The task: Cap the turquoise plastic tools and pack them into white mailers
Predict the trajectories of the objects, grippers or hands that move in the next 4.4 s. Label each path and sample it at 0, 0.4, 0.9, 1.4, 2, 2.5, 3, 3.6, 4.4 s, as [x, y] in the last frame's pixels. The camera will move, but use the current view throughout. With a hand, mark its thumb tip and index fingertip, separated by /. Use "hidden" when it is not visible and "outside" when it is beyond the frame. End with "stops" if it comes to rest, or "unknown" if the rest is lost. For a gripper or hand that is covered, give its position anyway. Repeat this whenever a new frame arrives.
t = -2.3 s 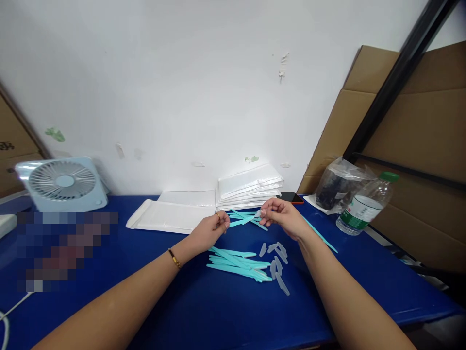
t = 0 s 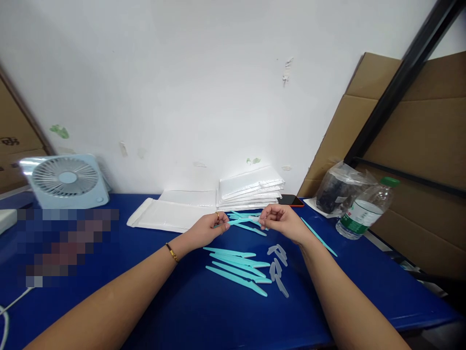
turquoise plastic tool: [232, 252] [232, 252] [236, 244] [240, 243] [243, 238] hidden hidden hidden hidden
turquoise plastic tool: hidden hidden hidden hidden [243, 245] [240, 239] [241, 238] [241, 236] hidden
turquoise plastic tool: hidden hidden hidden hidden hidden [242, 252] [242, 252] [242, 248] [243, 241]
left hand: [230, 225]/[227, 228] [233, 233]/[233, 225] [230, 243]/[229, 244] [234, 242]/[233, 243] [234, 245]/[233, 246] [229, 239]/[226, 245] [230, 239]/[229, 244] [234, 248]/[235, 248] [232, 240]/[232, 243]
right hand: [261, 222]/[262, 220] [261, 223]/[261, 221] [260, 248]/[258, 244] [256, 245]/[254, 241] [278, 247]/[278, 242] [264, 240]/[262, 238] [256, 241]/[253, 240] [280, 258]/[279, 255] [259, 240]/[255, 241]

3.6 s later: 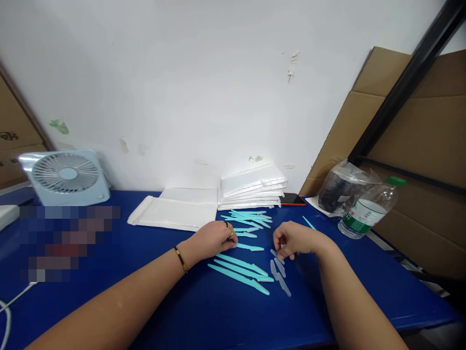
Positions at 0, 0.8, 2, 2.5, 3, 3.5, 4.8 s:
turquoise plastic tool: [242, 263] [242, 263] [244, 237] [246, 231] [243, 232] hidden hidden
turquoise plastic tool: [244, 270] [244, 270] [244, 270] [244, 270] [241, 249] [243, 256] [241, 246]
clear plastic cap: hidden hidden [267, 269] [267, 269] [262, 244] [248, 245] [265, 246]
left hand: [235, 246]/[236, 246] [234, 238]/[234, 241] [233, 237]/[229, 240] [242, 242]/[240, 231] [236, 249]/[233, 247] [237, 257]/[232, 255] [232, 247]/[231, 248]
right hand: [282, 257]/[281, 253] [260, 238]/[257, 239] [260, 241]/[261, 239] [264, 226]/[263, 223] [265, 246]/[260, 244] [281, 246]/[267, 242] [268, 246]/[265, 245]

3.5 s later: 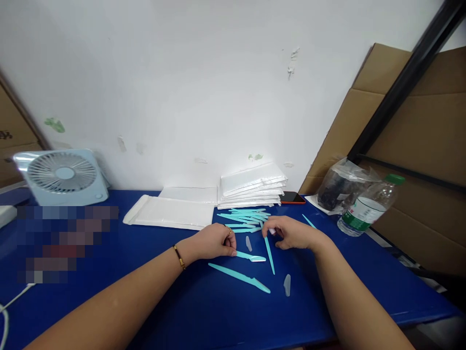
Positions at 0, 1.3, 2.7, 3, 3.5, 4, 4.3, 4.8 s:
bundle of turquoise plastic tools: [245, 219] [245, 219] [245, 219] [245, 219] [245, 219] [245, 219] [245, 219] [253, 223]
turquoise plastic tool: [244, 255] [241, 245] [244, 241] [244, 241] [244, 241] [244, 241] hidden hidden
turquoise plastic tool: [240, 276] [240, 276] [249, 267] [249, 268] [248, 267] [249, 264] [247, 235] hidden
clear plastic cap: [288, 285] [288, 285] [288, 285] [272, 278] [266, 285] [257, 282] hidden hidden
clear plastic cap: [248, 243] [266, 244] hidden hidden hidden hidden hidden hidden
left hand: [238, 256]/[233, 253] [233, 245]/[231, 246] [245, 273]/[242, 267] [245, 273]/[242, 266] [244, 273]/[241, 266] [247, 264]/[244, 263] [243, 249]/[244, 233] [255, 240]/[249, 209]
right hand: [282, 244]/[267, 240] [268, 245]/[265, 243] [286, 266]/[286, 268] [279, 273]/[280, 274] [277, 270]/[275, 274] [266, 267]/[267, 272] [266, 242]/[266, 242] [269, 222]/[268, 213]

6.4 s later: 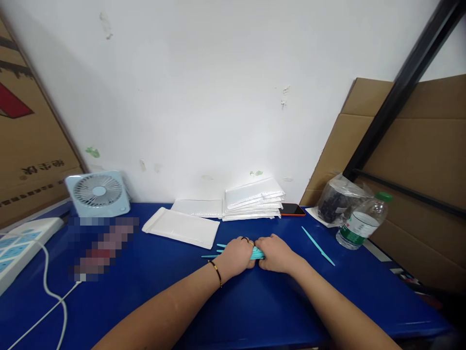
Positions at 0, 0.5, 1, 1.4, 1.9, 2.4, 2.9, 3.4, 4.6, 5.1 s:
white bubble mailer: [182, 227] [182, 227] [182, 227] [182, 227] [182, 227] [181, 229] [210, 269] [216, 253] [241, 227] [233, 280]
bundle of turquoise plastic tools: [252, 253] [255, 215] [247, 251] [256, 257] [250, 261] [263, 257] [270, 242] [270, 243] hidden hidden
left hand: [254, 256]/[251, 252] [268, 230]/[258, 218] [256, 246]/[254, 253] [249, 247]/[247, 247] [241, 248]/[239, 250] [223, 254]/[219, 225] [196, 313]/[199, 279] [210, 270]/[223, 231] [243, 241]/[240, 212] [218, 290]/[249, 270]
right hand: [263, 259]/[259, 252] [247, 214]/[251, 204] [233, 235]/[239, 237] [254, 279]/[254, 270] [246, 280]/[247, 271] [250, 257]/[254, 260] [269, 251]/[269, 249] [281, 243]/[275, 242] [256, 196]/[244, 191] [265, 316]/[265, 319]

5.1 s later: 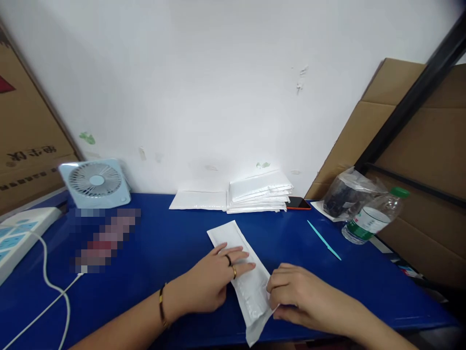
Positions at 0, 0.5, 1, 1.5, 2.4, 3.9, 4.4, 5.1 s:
white bubble mailer: [241, 275] [240, 264] [247, 176] [257, 180] stops
white bubble mailer: [199, 201] [199, 201] [199, 201] [201, 201] [238, 236] [220, 209] [202, 201] [185, 211]
bunch of turquoise plastic tools: hidden hidden hidden hidden hidden [260, 244] [261, 247] [270, 243]
left hand: [226, 285]/[259, 266] [255, 313]/[255, 302] [207, 230]/[203, 205] [197, 207]/[200, 195] [231, 259]/[236, 219] [227, 223]/[234, 217] [210, 204]/[217, 203] [180, 213]/[191, 206]
right hand: [278, 314]/[277, 317] [267, 316]/[262, 299] [278, 164]/[278, 172] [297, 174]/[299, 174] [264, 220]/[260, 208] [272, 222]/[274, 231] [268, 227]/[265, 227] [226, 232]/[225, 223]

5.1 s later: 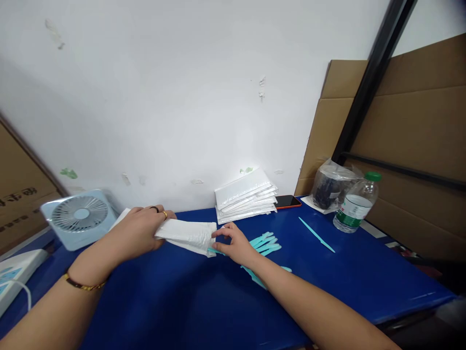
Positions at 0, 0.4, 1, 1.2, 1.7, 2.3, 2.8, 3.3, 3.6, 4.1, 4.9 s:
white bubble mailer: [169, 231] [171, 243] [182, 251] [186, 252] [185, 252] [169, 226] [186, 233] [183, 230] stops
bunch of turquoise plastic tools: [262, 249] [262, 249] [262, 249] [251, 258] [262, 248] [249, 257] [252, 256] [240, 267] stops
turquoise plastic tool: hidden hidden hidden hidden hidden hidden hidden [233, 250] [239, 250] [232, 236] [232, 236]
turquoise plastic tool: hidden hidden hidden hidden hidden hidden hidden hidden hidden [238, 254] [249, 253]
left hand: [163, 234]/[175, 224] [162, 248]/[173, 239] [165, 261]/[176, 249] [168, 259]/[177, 249] [168, 261]/[178, 250] [148, 239]/[160, 223] [201, 244]/[204, 228] [216, 241]/[218, 239] [228, 252]/[227, 253] [233, 257]/[229, 250] [244, 253]/[241, 254]
right hand: [214, 245]/[213, 236] [205, 253]/[205, 243] [220, 251]/[218, 247] [242, 245]/[242, 245] [221, 257]/[223, 251] [256, 256]/[258, 250] [272, 275]/[261, 235] [255, 240]/[249, 234] [252, 247]/[252, 244] [248, 245]/[248, 243] [262, 255]/[260, 249]

